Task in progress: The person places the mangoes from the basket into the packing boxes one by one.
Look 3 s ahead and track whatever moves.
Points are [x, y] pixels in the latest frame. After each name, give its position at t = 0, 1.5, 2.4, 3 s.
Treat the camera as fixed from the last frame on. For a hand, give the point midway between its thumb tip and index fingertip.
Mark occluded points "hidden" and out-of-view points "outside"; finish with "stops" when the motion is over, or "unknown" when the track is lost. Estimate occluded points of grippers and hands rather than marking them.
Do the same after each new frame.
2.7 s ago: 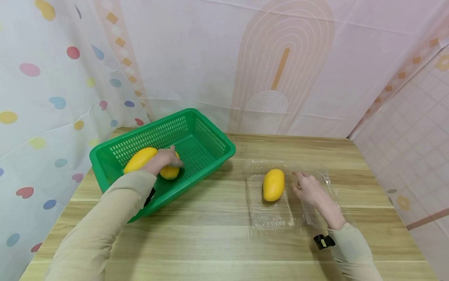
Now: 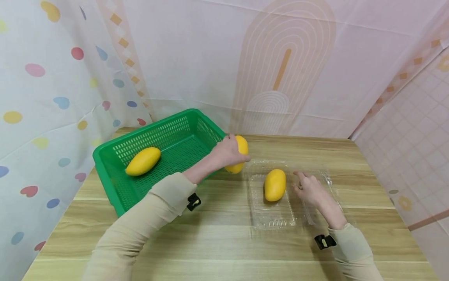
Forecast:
yellow mango: [237, 155] [264, 177] [264, 186] [261, 187]
left hand: [230, 148] [257, 167] [258, 169] [250, 157]

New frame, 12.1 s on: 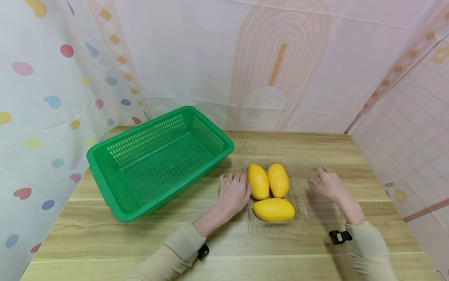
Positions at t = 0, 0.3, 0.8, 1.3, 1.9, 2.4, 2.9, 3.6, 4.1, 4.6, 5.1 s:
clear plastic clamshell box: [294, 192] [294, 192] [294, 192] [297, 191] [294, 187] [283, 187] [274, 191] stops
left hand: [236, 182] [236, 180] [237, 180] [237, 180] [237, 179] [237, 179] [236, 177] [239, 178] [238, 186] [243, 215] [245, 224]
right hand: [299, 173] [318, 180] [321, 187] [332, 178] [321, 156] [290, 165] [272, 180] [279, 174] stops

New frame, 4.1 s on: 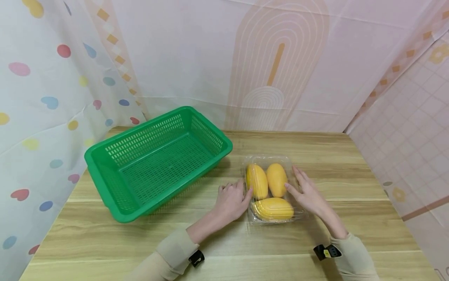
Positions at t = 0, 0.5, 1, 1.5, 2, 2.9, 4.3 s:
left hand: [237, 186] [243, 215] [244, 224] [245, 224] [245, 222] [235, 174] [235, 160]

